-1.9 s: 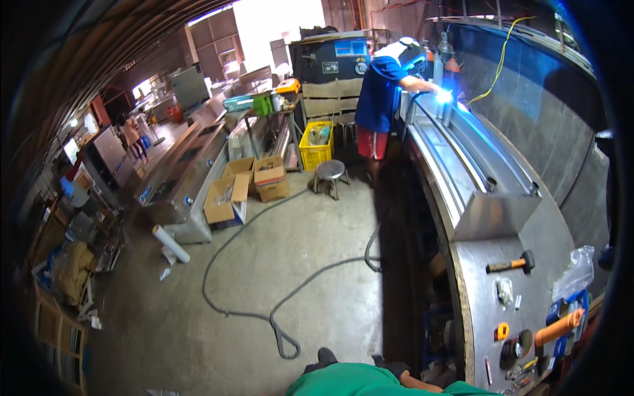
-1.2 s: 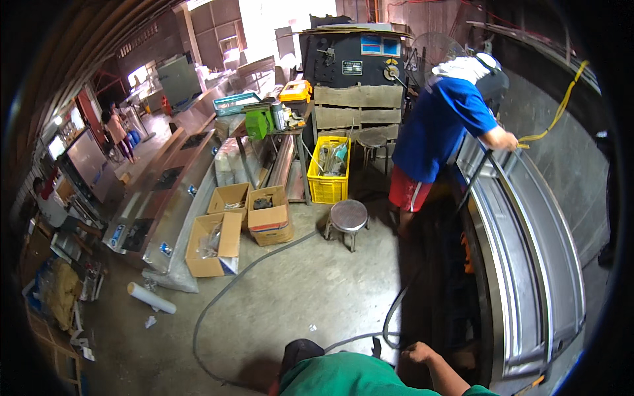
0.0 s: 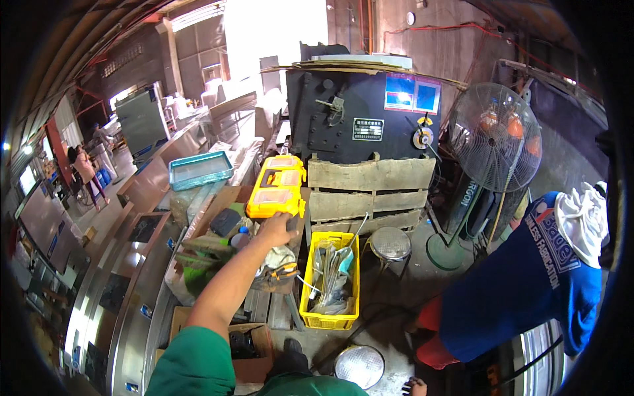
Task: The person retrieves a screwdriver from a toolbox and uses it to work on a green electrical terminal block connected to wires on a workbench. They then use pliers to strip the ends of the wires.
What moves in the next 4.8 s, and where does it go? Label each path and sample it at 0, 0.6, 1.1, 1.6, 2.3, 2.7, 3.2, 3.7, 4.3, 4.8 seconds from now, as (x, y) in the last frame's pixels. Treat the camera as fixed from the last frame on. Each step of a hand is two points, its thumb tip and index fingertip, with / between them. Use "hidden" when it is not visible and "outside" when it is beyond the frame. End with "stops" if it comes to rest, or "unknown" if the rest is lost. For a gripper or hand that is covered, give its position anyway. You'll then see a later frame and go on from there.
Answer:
yellow toolbox lid: (277, 186) (277, 173) (242, 166) stops
white work glove with red cuff: hidden hidden (284, 223) (284, 223) (284, 223) (284, 223) (284, 223) (283, 202) (282, 179) (271, 211)
steel adjustable wrench: hidden hidden (286, 208) (286, 208) (286, 219) (272, 187) (265, 190) (265, 197) (265, 197) hidden
left hand: (296, 234)/(290, 215) (296, 215)/(303, 194) (229, 186)/(228, 170) (224, 188)/(220, 173) stops
right hand: (412, 381)/(409, 378) (352, 388)/(351, 390) (344, 263)/(346, 265) (287, 187)/(286, 184) (292, 211)/(289, 212) (284, 182)/(279, 183) (277, 198)/(271, 196) (277, 232)/(278, 227) (284, 175)/(285, 172) (286, 236)/(272, 225)

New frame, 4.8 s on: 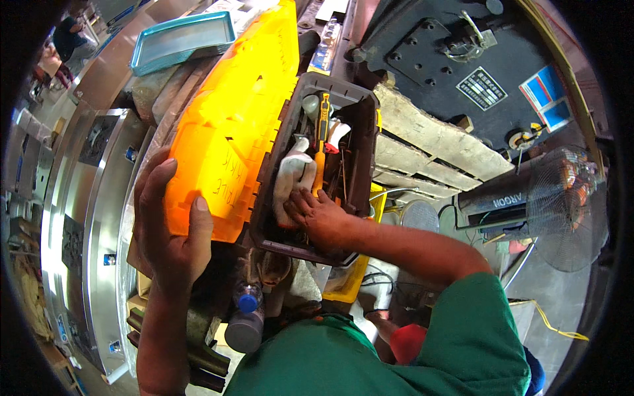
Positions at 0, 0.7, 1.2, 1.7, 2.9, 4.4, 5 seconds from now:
yellow toolbox lid: (230, 132) (234, 139) (218, 140) (166, 145) (141, 138) (183, 138) (181, 123)
right hand: (308, 230)/(288, 205) (315, 221)/(314, 217) (332, 225)/(334, 223) (334, 233)/(334, 232) (335, 224)/(336, 218) (313, 205)/(317, 202) (328, 181)/(333, 189)

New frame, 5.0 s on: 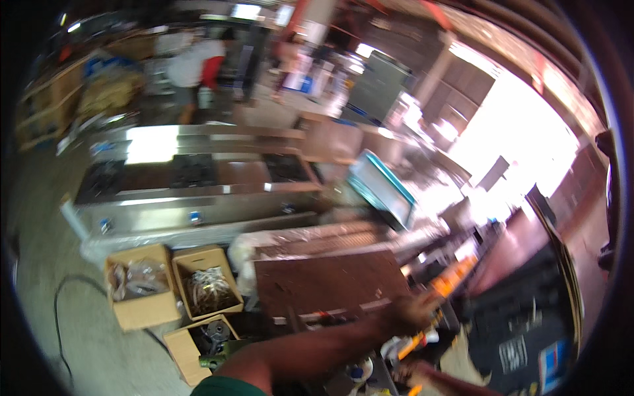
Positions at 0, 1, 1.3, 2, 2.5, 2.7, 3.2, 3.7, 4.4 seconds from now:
yellow toolbox lid: (446, 282) (459, 307) (475, 338) outside hidden hidden hidden hidden hidden
yellow-handled screwdriver: hidden (469, 379) (465, 393) outside hidden hidden hidden hidden hidden
left hand: (420, 313)/(434, 292) (409, 314)/(424, 293) (406, 379)/(428, 365) outside unknown
right hand: (400, 352)/(396, 358) (488, 382)/(484, 377) outside/(477, 393) outside unknown

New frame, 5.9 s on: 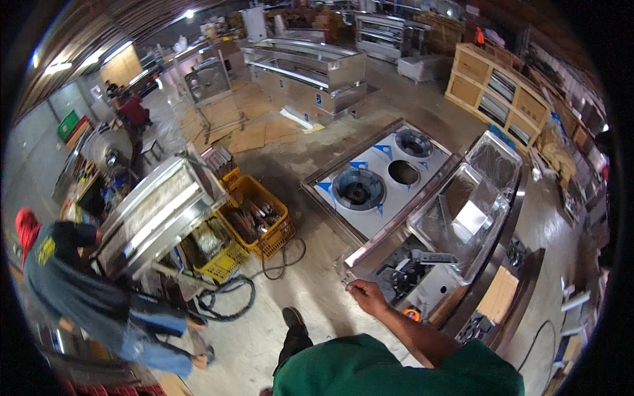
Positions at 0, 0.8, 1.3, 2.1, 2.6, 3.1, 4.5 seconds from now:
yellow-handled screwdriver: hidden hidden hidden (238, 99) (200, 114) (185, 121) (151, 138)
left hand: (271, 376)/(274, 380) (281, 203)/(279, 208) (262, 172)/(261, 177) (224, 158)/(226, 163) (194, 154)/(195, 158) (159, 152)/(160, 157) (128, 159)/(129, 163)
right hand: (348, 289)/(348, 291) (345, 164)/(346, 166) (306, 128)/(311, 130) (237, 101)/(238, 102) (200, 113)/(200, 115) (185, 122)/(186, 122) (148, 140)/(150, 143)

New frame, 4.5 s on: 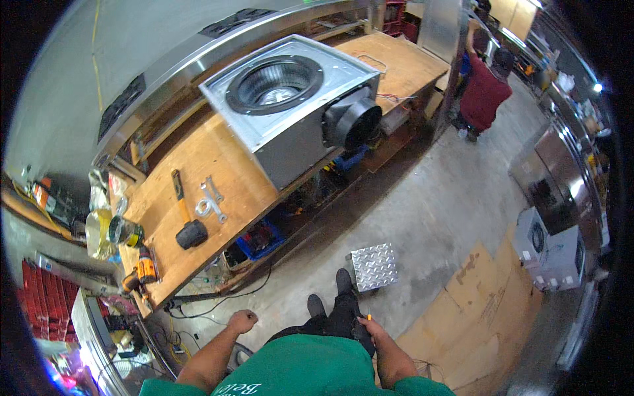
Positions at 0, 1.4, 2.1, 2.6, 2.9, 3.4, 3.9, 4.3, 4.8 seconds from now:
yellow-handled screwdriver: (369, 318) (374, 290) (412, 194) (412, 128) (397, 132) (356, 137) (361, 138) (386, 178) (404, 128)
square metal blower fan unit: (290, 107) (290, 107) (290, 107) (280, 98) (283, 100) (257, 107) (270, 98) (270, 89) (270, 89)
left hand: (258, 320)/(255, 318) (278, 310)/(273, 311) (234, 174)/(232, 174) (199, 103)/(201, 105) (195, 98)/(208, 99) (155, 130)/(162, 135) (155, 132)/(163, 135) (152, 117)/(151, 123) (419, 99)/(409, 97)
right hand: (358, 318)/(353, 320) (374, 296)/(377, 297) (403, 196)/(401, 195) (403, 126)/(393, 129) (393, 132)/(381, 133) (345, 138)/(339, 139) (347, 136)/(341, 135) (382, 181)/(383, 182) (412, 133)/(404, 134)

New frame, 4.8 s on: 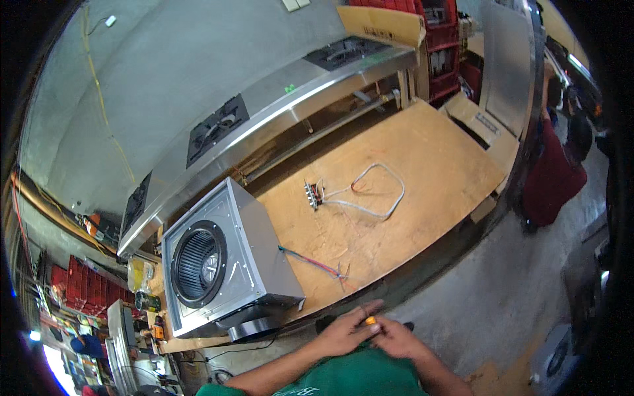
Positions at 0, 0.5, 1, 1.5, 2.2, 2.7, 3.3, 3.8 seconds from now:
yellow-handled screwdriver: (371, 321) (323, 252) (307, 248) (276, 94) (348, 240) (366, 228) (401, 230) (386, 230)
green terminal block: (290, 89) (290, 89) (290, 89) (290, 89) (346, 239) (339, 285) (341, 248) (348, 248)
left hand: (372, 328)/(375, 305) (332, 255)/(326, 244) (318, 242)/(316, 241) (290, 96)/(281, 95) (349, 248)/(343, 235) (349, 286)/(335, 280) (351, 252)/(337, 241) (355, 252)/(344, 238)
right hand: (371, 335)/(368, 326) (433, 366)/(432, 365) (439, 313)/(438, 312) (446, 320)/(446, 320) (367, 245)/(363, 229) (371, 200)/(361, 207) (408, 239)/(393, 226) (399, 230)/(385, 227)

